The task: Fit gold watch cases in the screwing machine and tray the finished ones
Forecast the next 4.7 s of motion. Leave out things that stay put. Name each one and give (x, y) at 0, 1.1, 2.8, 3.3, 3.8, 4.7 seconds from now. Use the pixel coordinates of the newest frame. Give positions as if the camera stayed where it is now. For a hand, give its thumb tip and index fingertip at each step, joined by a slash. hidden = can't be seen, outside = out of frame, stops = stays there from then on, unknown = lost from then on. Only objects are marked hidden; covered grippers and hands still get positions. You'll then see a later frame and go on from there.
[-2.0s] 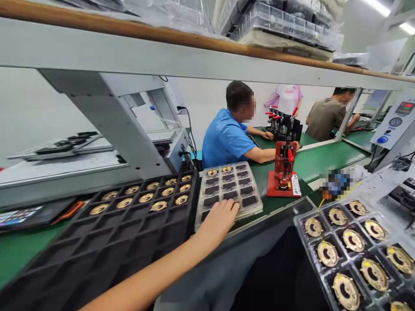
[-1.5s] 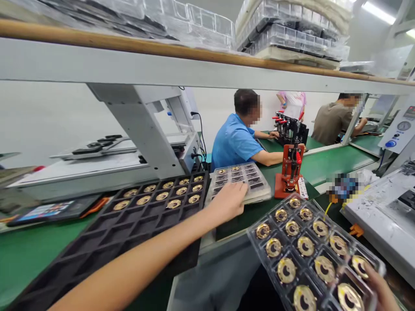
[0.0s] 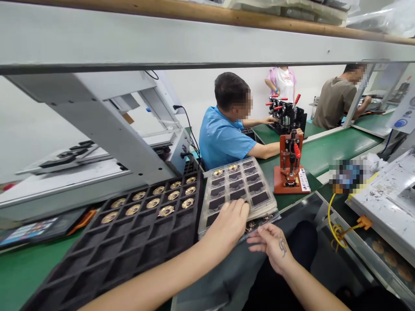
stack of clear trays with black pads: (236, 195) (246, 199) (231, 188) (231, 188) (231, 188) hidden
gold watch case: (233, 168) (233, 168) hidden (228, 165) (320, 195) hidden
left hand: (240, 219)/(247, 218) (261, 222)/(258, 218) (236, 169)/(235, 169) (231, 164)/(228, 162) (307, 187)/(310, 195) outside
right hand: (258, 227)/(258, 235) (271, 230)/(270, 228) unknown

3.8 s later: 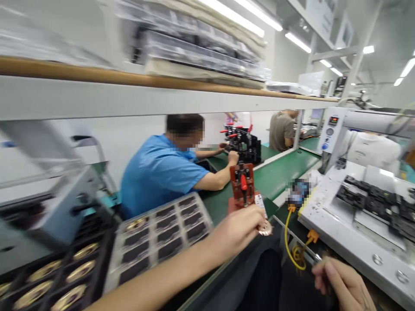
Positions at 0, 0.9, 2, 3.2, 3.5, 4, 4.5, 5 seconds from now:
gold watch case: (265, 228) outside (413, 212) (414, 197) stops
gold watch case: hidden outside (409, 186) (357, 291) (366, 309) (363, 310) (366, 299) (370, 295)
left hand: (256, 221)/(260, 229) outside outside (356, 304)/(363, 291) outside outside (364, 310)/(371, 301) (372, 310)/(375, 293)

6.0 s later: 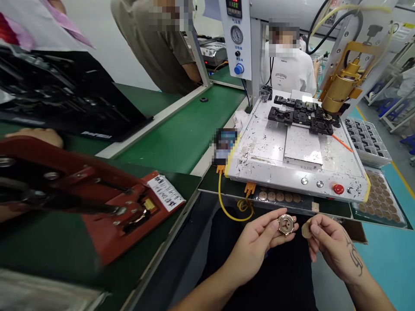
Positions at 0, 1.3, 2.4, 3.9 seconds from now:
gold watch case: (286, 225) (285, 229) (288, 231) (244, 238)
round brown disc: (307, 230) (304, 230) (289, 232) (248, 232)
left hand: (281, 221)/(289, 210) (281, 225)/(288, 213) (285, 230)/(292, 213) (250, 239)/(251, 238)
right hand: (310, 224)/(312, 233) (310, 225)/(312, 236) (294, 227)/(298, 239) (251, 236)/(257, 233)

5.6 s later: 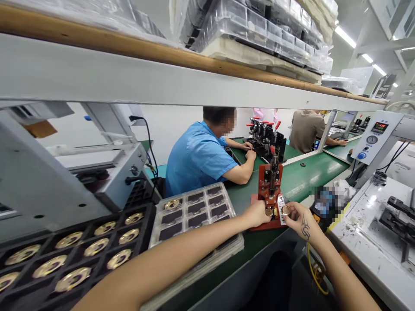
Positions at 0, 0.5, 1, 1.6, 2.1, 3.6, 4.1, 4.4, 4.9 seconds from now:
gold watch case: (285, 211) (267, 213) (266, 213) (266, 213) hidden hidden hidden hidden hidden
gold watch case: hidden (243, 207) (242, 206) (255, 226) (280, 238) outside outside outside hidden
gold watch case: (171, 205) (171, 205) (171, 205) (171, 205) (171, 205) (171, 205) (172, 207) (183, 194) (373, 266)
red-handled toggle press lever: (273, 150) (273, 150) (273, 149) (277, 193) (278, 188) stops
right hand: (285, 215)/(283, 210) (266, 218)/(266, 213) (279, 142)/(273, 154) (275, 203)/(271, 191) (291, 232)/(281, 231) unknown

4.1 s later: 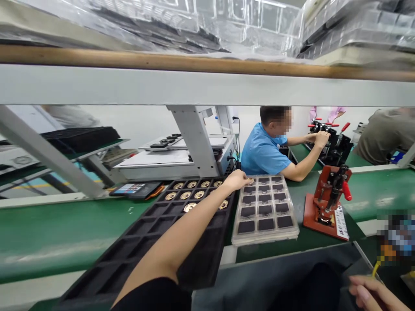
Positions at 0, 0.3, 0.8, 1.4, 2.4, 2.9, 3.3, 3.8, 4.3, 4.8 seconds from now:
gold watch case: (249, 181) (260, 173) outside hidden hidden hidden hidden hidden hidden hidden
left hand: (252, 178)/(250, 174) (266, 174)/(264, 174) outside unknown

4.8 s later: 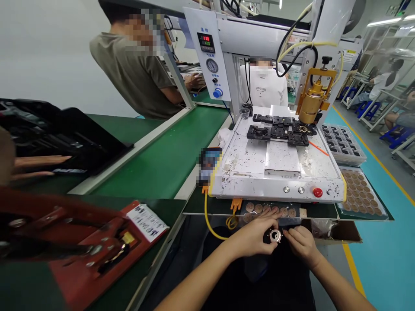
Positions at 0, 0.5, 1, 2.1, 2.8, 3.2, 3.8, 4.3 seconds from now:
gold watch case: (275, 236) (281, 218) (277, 226) (255, 245) (251, 250) (253, 252) (251, 252) (251, 249)
round brown disc: hidden (303, 221) (298, 222) (286, 241) (283, 243) (284, 243) (280, 241) (289, 251)
left hand: (274, 246)/(279, 237) (280, 223)/(283, 217) (282, 237)/(278, 222) (258, 240)/(268, 225) (256, 245)/(267, 228) (257, 245)/(268, 229) (257, 247)/(267, 228) (269, 261)/(267, 227)
right hand: (288, 238)/(280, 237) (308, 223)/(306, 223) (300, 221)/(297, 215) (289, 233)/(292, 243) (286, 235)/(289, 244) (287, 236)/(291, 246) (284, 234)/(287, 244) (294, 245)/(296, 254)

